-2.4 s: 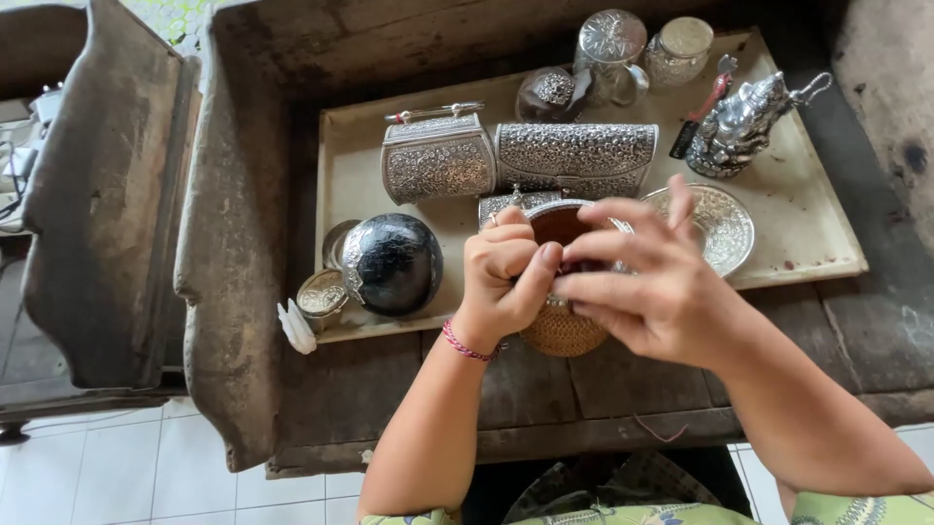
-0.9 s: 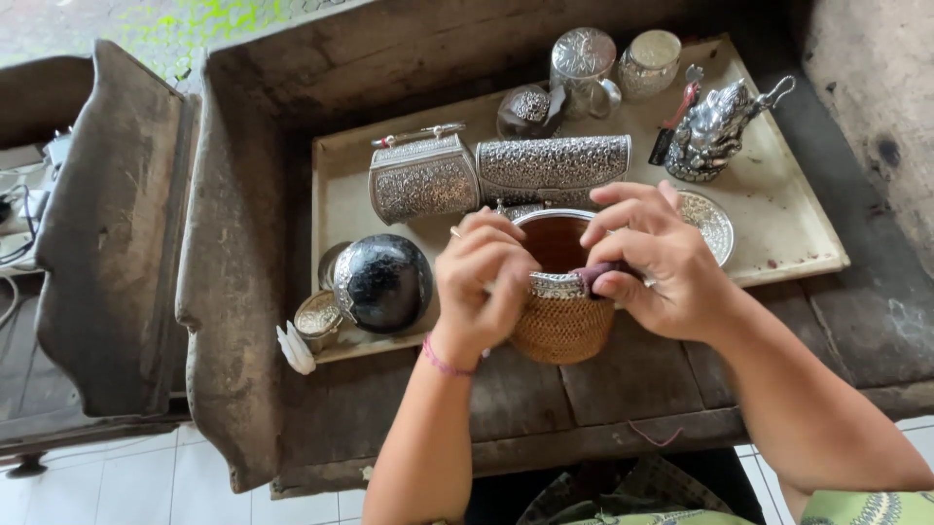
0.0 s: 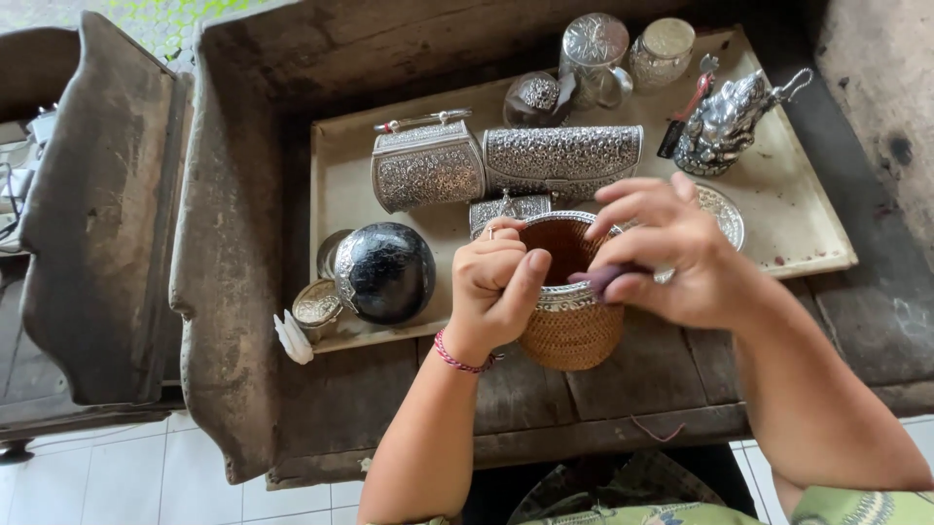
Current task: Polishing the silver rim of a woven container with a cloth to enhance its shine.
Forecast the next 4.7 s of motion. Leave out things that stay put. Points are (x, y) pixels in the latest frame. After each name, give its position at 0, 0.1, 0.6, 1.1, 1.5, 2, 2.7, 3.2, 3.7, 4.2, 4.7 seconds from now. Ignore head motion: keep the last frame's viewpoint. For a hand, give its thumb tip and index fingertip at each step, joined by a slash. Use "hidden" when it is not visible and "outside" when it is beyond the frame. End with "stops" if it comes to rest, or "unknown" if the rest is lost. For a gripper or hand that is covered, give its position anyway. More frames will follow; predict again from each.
woven container with silver rim: (566, 295) (565, 295) (561, 298) (574, 303) (574, 303) (568, 302) (576, 305) (573, 317) (576, 321) (572, 321) (572, 313)
purple polishing cloth: (609, 276) (614, 271) (617, 279) (608, 292) (618, 270) (608, 273) (624, 281) (597, 278) (608, 285) (605, 287) (619, 258)
left hand: (542, 251)/(509, 299) (539, 250)/(511, 297) (532, 249)/(504, 297) (550, 258)/(537, 294) (536, 254)/(513, 301) (528, 250)/(500, 295) (549, 253)/(552, 275) (550, 251)/(528, 301) (552, 256)/(523, 307) (550, 259)/(518, 307) (539, 245)/(502, 291)
right hand: (607, 296)/(598, 279) (615, 291)/(603, 275) (624, 294)/(602, 290) (585, 308)/(583, 290) (623, 283)/(604, 266) (617, 289)/(592, 267) (615, 300)/(605, 291) (587, 289)/(583, 285) (598, 304)/(592, 294) (597, 307)/(593, 298) (630, 273)/(597, 246)

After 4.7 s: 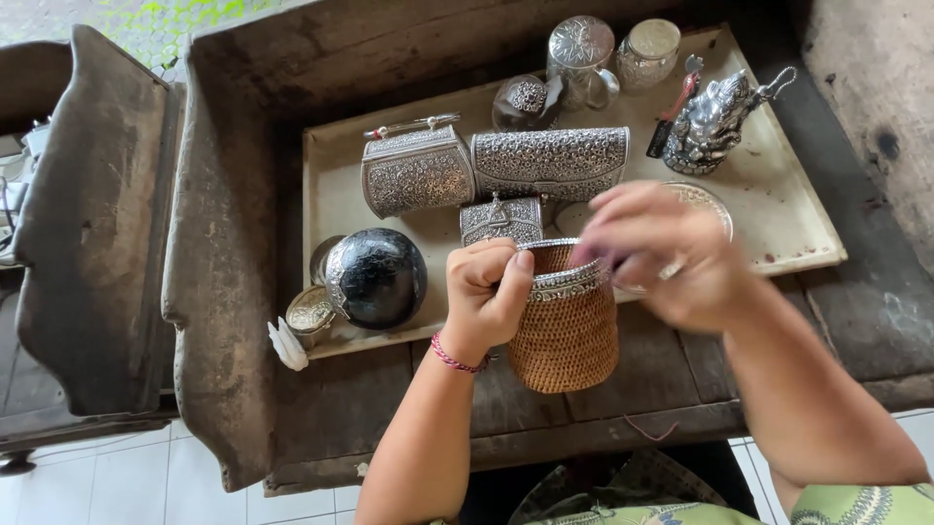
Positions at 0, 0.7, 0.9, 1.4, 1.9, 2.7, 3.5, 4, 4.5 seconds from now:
purple polishing cloth: (606, 261) (602, 256) (634, 209) (641, 234) (596, 269) (611, 268) (593, 300) (586, 299) (610, 267)
left hand: (527, 249)/(492, 296) (518, 244)/(489, 291) (525, 250)/(498, 300) (525, 248)/(493, 294) (524, 248)/(495, 296) (528, 255)/(502, 305) (536, 266)/(511, 314) (543, 272)/(517, 317) (538, 263)/(505, 309)
right hand: (617, 276)/(585, 249) (584, 276)/(577, 254) (603, 220)/(612, 204) (621, 242)/(627, 212) (590, 283)/(589, 254) (598, 283)/(595, 265) (585, 323)/(561, 274) (576, 317)/(558, 272) (593, 300)/(582, 241)

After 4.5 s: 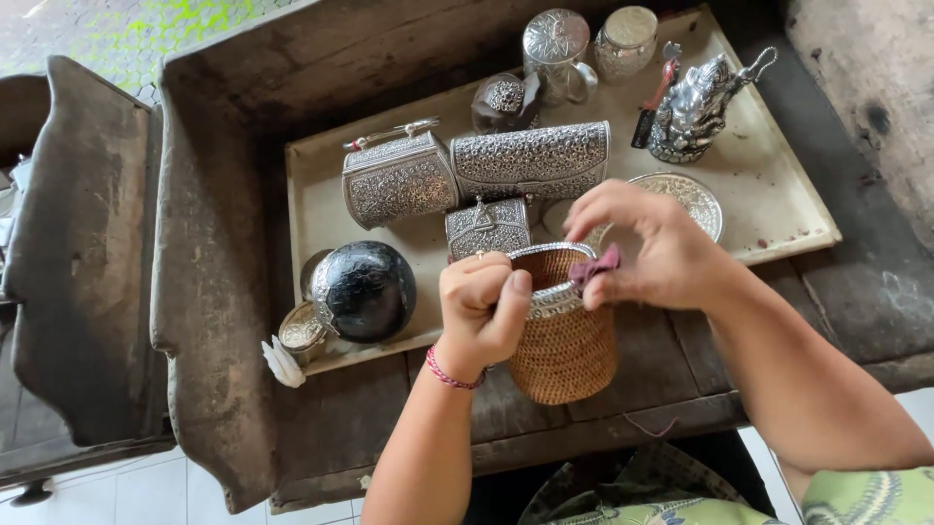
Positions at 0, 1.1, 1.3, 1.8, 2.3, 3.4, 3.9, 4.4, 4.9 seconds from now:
purple polishing cloth: (595, 268) (570, 314) (610, 277) (608, 271) (583, 303) (594, 300) (605, 290) (582, 310) (577, 308)
left hand: (521, 269)/(493, 317) (535, 281)/(514, 325) (523, 275)/(499, 320) (515, 270)/(490, 317) (547, 288)/(543, 317) (531, 282)/(510, 324) (522, 280)/(500, 315) (550, 284)/(548, 316) (534, 282)/(512, 324)
right hand: (580, 303)/(566, 243) (553, 333)/(542, 290) (596, 292)/(584, 249) (594, 287)/(579, 265) (551, 312)/(559, 304) (580, 310)/(550, 251) (593, 308)/(578, 285) (563, 322)/(585, 303) (563, 320)/(544, 276)

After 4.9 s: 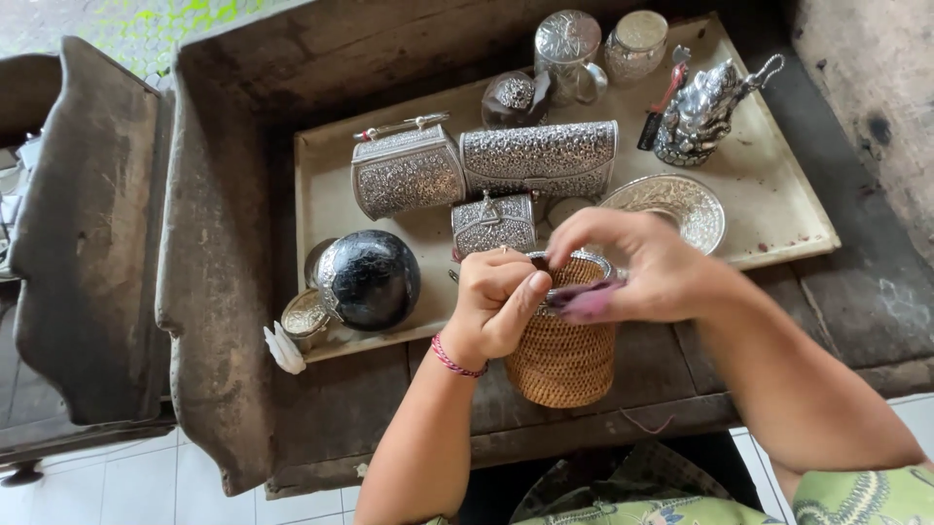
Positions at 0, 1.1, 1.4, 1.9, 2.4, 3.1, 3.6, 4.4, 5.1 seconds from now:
purple polishing cloth: (584, 300) (624, 287) (581, 319) (574, 317) (581, 309) (585, 302) (579, 304) (620, 276) (591, 315)
left hand: (542, 273)/(517, 315) (538, 262)/(528, 296) (557, 280)/(538, 317) (548, 276)/(522, 315) (545, 277)/(517, 314) (554, 274)/(535, 316) (548, 273)/(522, 314) (526, 270)/(499, 308) (559, 284)/(541, 327)
right hand: (569, 312)/(551, 269) (608, 301)/(611, 287) (558, 335)/(593, 310) (553, 327)/(536, 274) (572, 320)/(547, 269) (564, 311)/(583, 297) (562, 319)/(537, 267) (604, 295)/(583, 275) (574, 329)/(578, 305)

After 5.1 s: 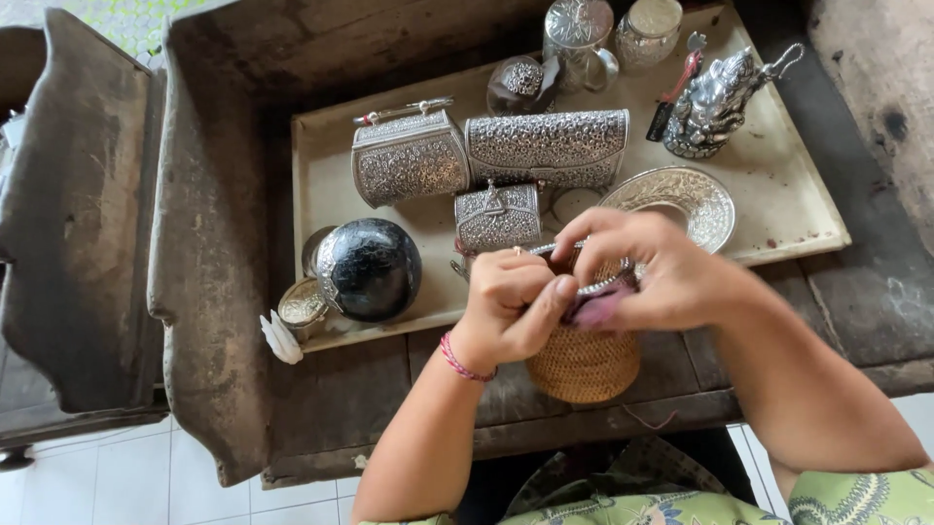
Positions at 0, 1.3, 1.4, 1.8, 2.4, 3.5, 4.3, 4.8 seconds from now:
woven container with silver rim: (581, 324) (574, 316) (580, 310) (572, 325) (565, 325) (563, 322) stops
purple polishing cloth: (598, 309) (630, 278) (625, 278) (605, 303) (624, 283) (583, 305) (591, 299) (622, 280)
left hand: (567, 278)/(547, 321) (540, 255)/(518, 297) (549, 260)/(536, 294) (557, 273)/(521, 313) (550, 268)/(511, 309) (551, 271)/(525, 310) (543, 262)/(510, 303) (531, 249)/(516, 287)
right hand: (580, 324)/(585, 299) (612, 286)/(608, 280) (607, 287)/(609, 279) (588, 315)/(596, 294) (605, 295)/(582, 242) (567, 318)/(586, 297) (576, 316)/(556, 269) (605, 290)/(604, 280)

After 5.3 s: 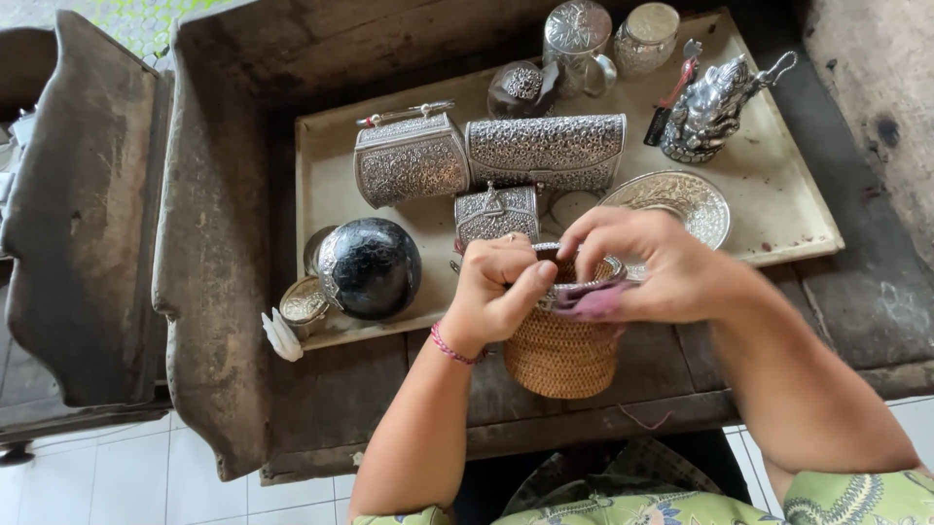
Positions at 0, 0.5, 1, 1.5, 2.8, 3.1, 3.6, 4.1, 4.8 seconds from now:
purple polishing cloth: (593, 302) (592, 302) (582, 297) (588, 286) (582, 290) (624, 281) (585, 291) (602, 290) (620, 287)
left hand: (553, 265)/(518, 306) (549, 263)/(512, 305) (540, 257)/(510, 299) (534, 255)/(500, 295) (546, 255)/(508, 296) (536, 251)/(507, 287) (553, 260)/(523, 304) (547, 259)/(511, 301) (538, 259)/(512, 291)
right hand: (579, 312)/(588, 289) (579, 314)/(563, 261) (574, 310)/(575, 290) (579, 291)/(573, 282) (578, 296)/(557, 260) (610, 292)/(603, 284) (575, 299)/(586, 281) (588, 298)/(571, 270) (607, 301)/(599, 288)

